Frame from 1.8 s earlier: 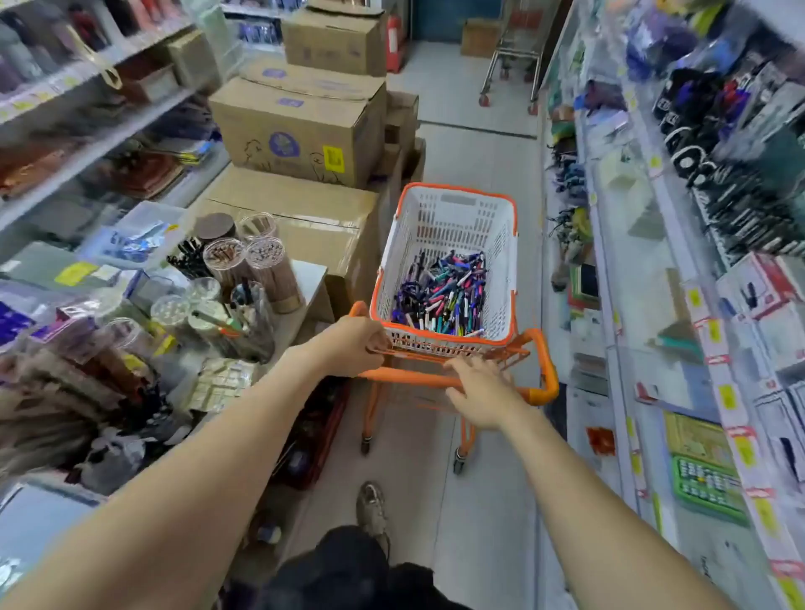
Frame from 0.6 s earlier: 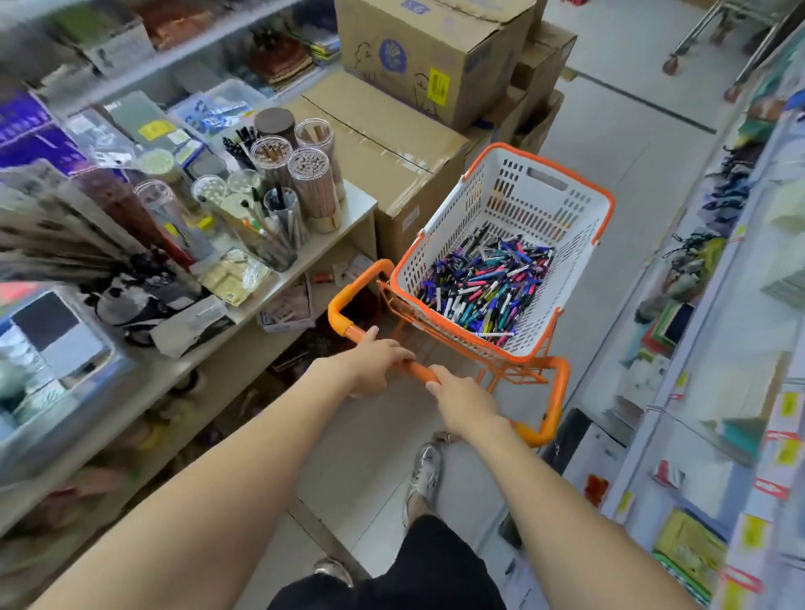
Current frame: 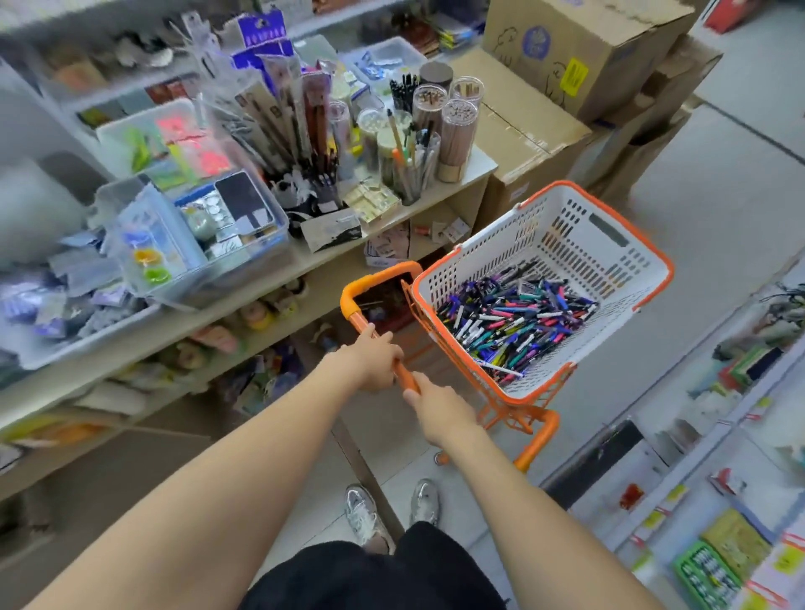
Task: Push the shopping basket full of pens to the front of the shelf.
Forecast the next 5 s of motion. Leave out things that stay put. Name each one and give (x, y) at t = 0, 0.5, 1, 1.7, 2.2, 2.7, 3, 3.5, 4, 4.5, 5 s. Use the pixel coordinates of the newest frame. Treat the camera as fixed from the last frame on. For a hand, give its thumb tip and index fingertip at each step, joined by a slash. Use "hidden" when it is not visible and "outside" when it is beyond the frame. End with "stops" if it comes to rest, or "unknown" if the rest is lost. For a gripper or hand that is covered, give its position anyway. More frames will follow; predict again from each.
white and orange shopping basket cart: (528, 302) (447, 345) (310, 415) (160, 502) (60, 579) outside outside outside outside outside outside
left hand: (384, 375)/(398, 357) (263, 439)/(264, 417) (112, 517)/(115, 447) outside/(37, 573) (163, 603)/outside outside outside outside outside outside outside
right hand: (410, 387)/(413, 382) (342, 435)/(322, 415) (232, 520)/(214, 460) (210, 500)/(186, 468) (244, 472)/(207, 461) (137, 506)/(95, 493) (22, 527)/outside outside outside outside outside

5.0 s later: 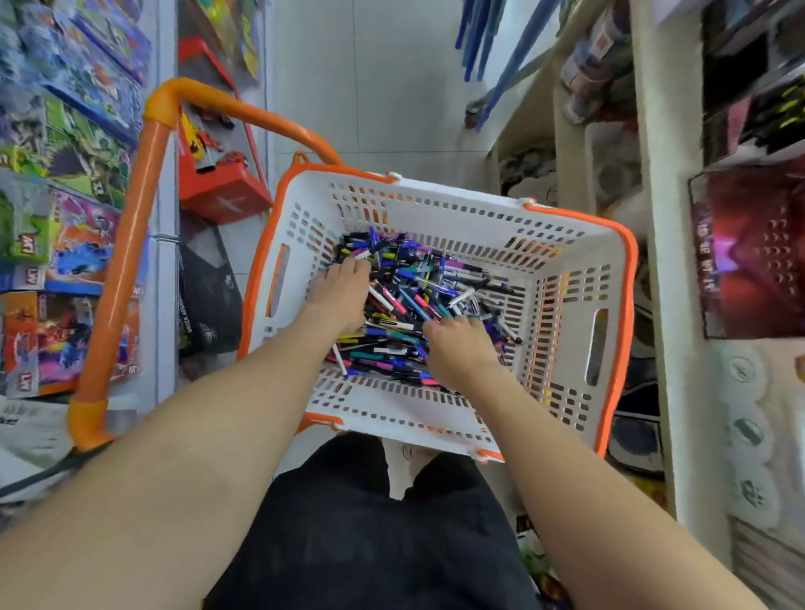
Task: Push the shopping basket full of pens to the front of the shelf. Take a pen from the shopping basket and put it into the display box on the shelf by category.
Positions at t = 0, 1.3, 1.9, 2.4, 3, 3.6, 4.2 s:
bunch of assorted pens: hidden hidden (368, 337) (414, 314) (467, 304) (520, 272) (532, 283)
left hand: (352, 318)/(359, 267) (396, 355)/(395, 316) (340, 325)/(366, 322) (392, 270)/(397, 291) (444, 276)/(451, 258) (459, 361)/(508, 326) (505, 349)/(525, 336)
right hand: (444, 348)/(437, 338) (408, 354)/(436, 284) (398, 353)/(386, 326) (419, 342)/(432, 335) (459, 342)/(475, 336) (482, 284)/(489, 280) (494, 310)/(512, 302)

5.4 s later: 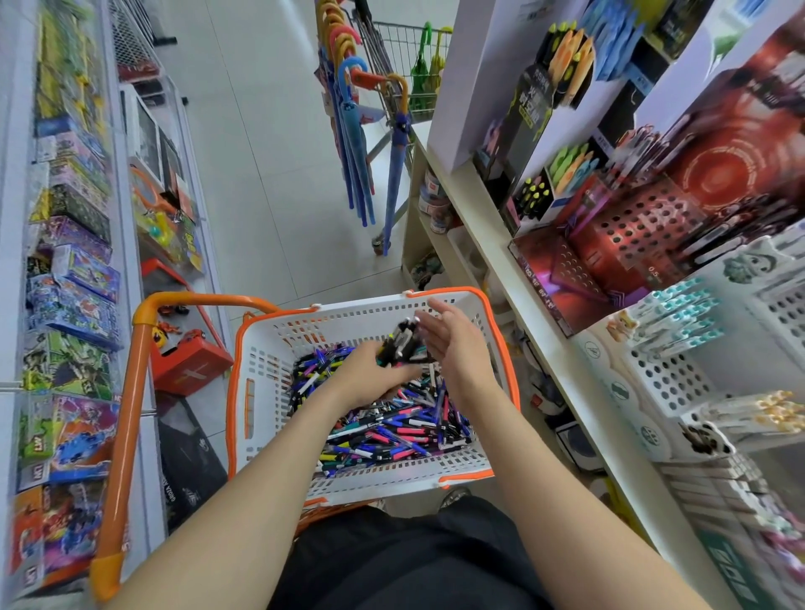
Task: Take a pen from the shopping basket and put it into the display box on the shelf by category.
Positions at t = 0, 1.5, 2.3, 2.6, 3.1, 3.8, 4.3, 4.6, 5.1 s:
bunch of assorted pens: (400, 347) (716, 435) (793, 524) outside outside outside outside outside outside
left hand: (421, 369)/(403, 376) (759, 436)/(761, 429) outside outside outside outside outside outside outside
right hand: (441, 320)/(424, 307) (795, 476)/(773, 456) outside outside outside outside outside outside outside

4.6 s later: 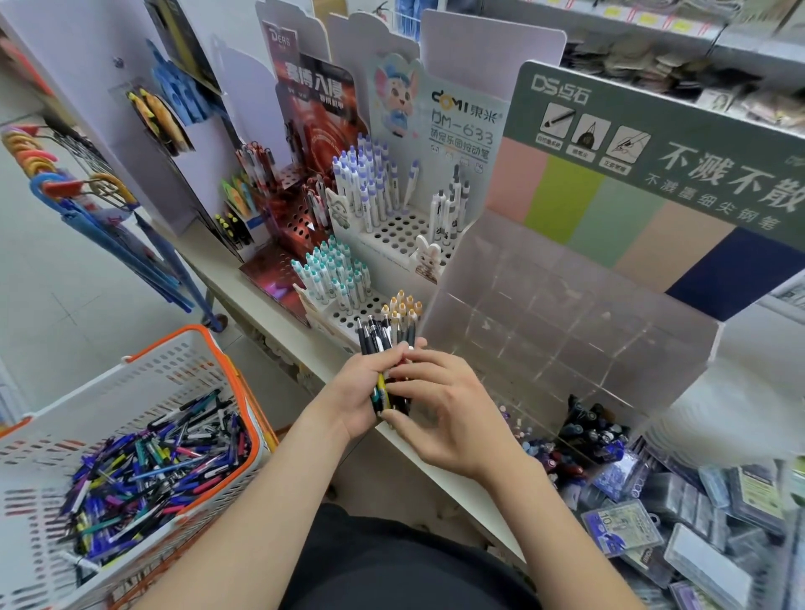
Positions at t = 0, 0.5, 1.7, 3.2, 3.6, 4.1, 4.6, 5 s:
bunch of assorted pens: (385, 362) (400, 381) (401, 388) (399, 393) (385, 365) (400, 399) (391, 373) (388, 350)
yellow and black pen: hidden hidden hidden hidden hidden (407, 358) (433, 329) (410, 342)
left hand: (409, 344)/(430, 348) (434, 373)/(443, 374) (430, 362)/(442, 379) (429, 367)/(443, 374) (404, 325)/(426, 340) (442, 381)/(444, 380) (413, 329)/(427, 346) (402, 313)/(412, 329)
right hand: (390, 403)/(387, 387) (436, 329)/(418, 330) (418, 323)/(408, 325) (484, 286)/(476, 288) (400, 392)/(397, 381) (418, 345)/(405, 358) (442, 334)/(441, 318) (433, 376)/(426, 360)

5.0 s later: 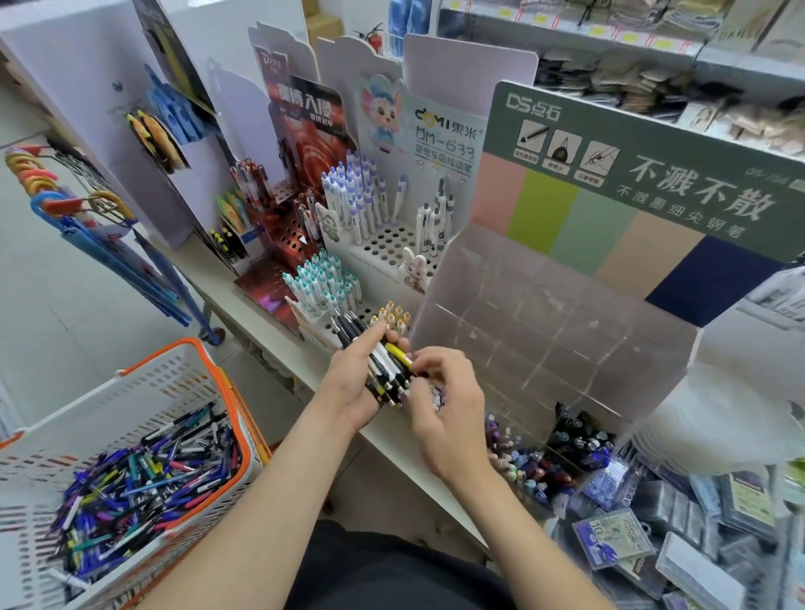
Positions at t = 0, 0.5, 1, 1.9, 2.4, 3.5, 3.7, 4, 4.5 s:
bunch of assorted pens: (374, 360) (397, 348) (400, 345) (406, 304) (434, 301) (440, 307) stops
yellow and black pen: (395, 352) (417, 353) (438, 342) (468, 258) (479, 258) stops
white and black pen: hidden hidden hidden (430, 302) (546, 242) (498, 259) stops
white and black pen: hidden hidden hidden hidden hidden (562, 236) (526, 257) (527, 269) (527, 269)
blue and black pen: hidden hidden hidden hidden hidden (458, 291) (458, 292) (466, 292) (542, 271)
left hand: (388, 323)/(397, 339) (417, 335)/(424, 336) (430, 328)/(435, 329) (428, 296)/(440, 298) (460, 288)/(474, 287) (465, 288)/(477, 293) (462, 288)/(474, 294) (465, 288)/(470, 296) (469, 294)/(483, 302)
right hand: (417, 385)/(410, 370) (431, 373)/(408, 363) (446, 298)/(433, 306) (472, 264)/(471, 251) (587, 230)/(588, 224) (598, 239)/(607, 232) (537, 260)/(543, 248) (545, 274)/(542, 250) (586, 246)/(575, 233)

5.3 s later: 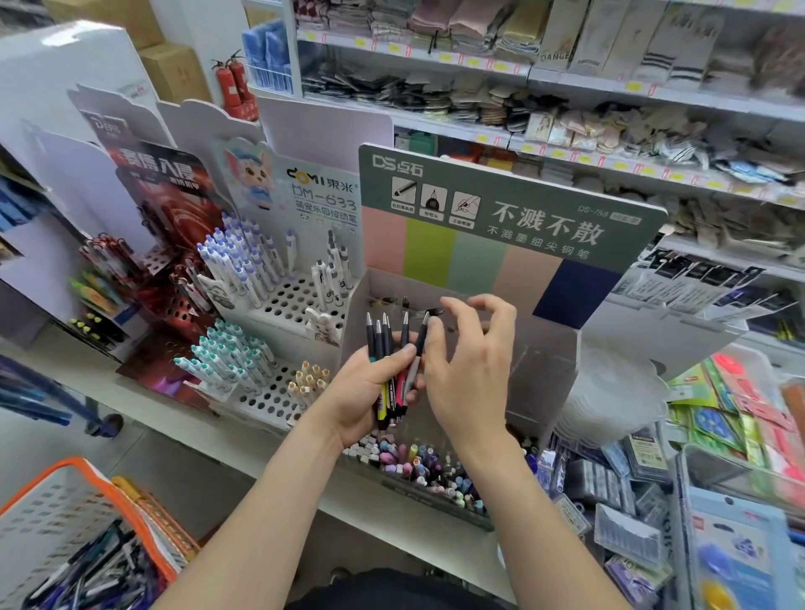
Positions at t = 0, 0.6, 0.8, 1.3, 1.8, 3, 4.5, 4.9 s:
bunch of assorted pens: (387, 371) (363, 371) (365, 369) (396, 369) (414, 369) (423, 377) (366, 326) (360, 351)
silver and black pen: (416, 356) (420, 303) (413, 311) (434, 310) (434, 310) (434, 310) hidden hidden
pink and black pen: (391, 380) (379, 360) (384, 347) (464, 332) (502, 335) hidden (520, 339) (520, 339)
red and black pen: hidden hidden (373, 353) (412, 357) (435, 359) hidden hidden hidden
black pen: hidden hidden hidden hidden hidden (444, 357) (409, 317) (421, 308)
left hand: (416, 350)/(427, 353) (385, 342)/(400, 344) (389, 342)/(392, 340) (422, 339)/(437, 347) (439, 341)/(442, 346) (446, 344)/(461, 366) (403, 307)/(404, 324) (364, 294)/(382, 323)
right hand: (436, 320)/(445, 304) (439, 283)/(440, 277) (431, 300)/(431, 288) (490, 296)/(487, 281) (513, 346)/(517, 328) (488, 337)/(487, 321) (431, 272)/(423, 288) (442, 273)/(443, 261)

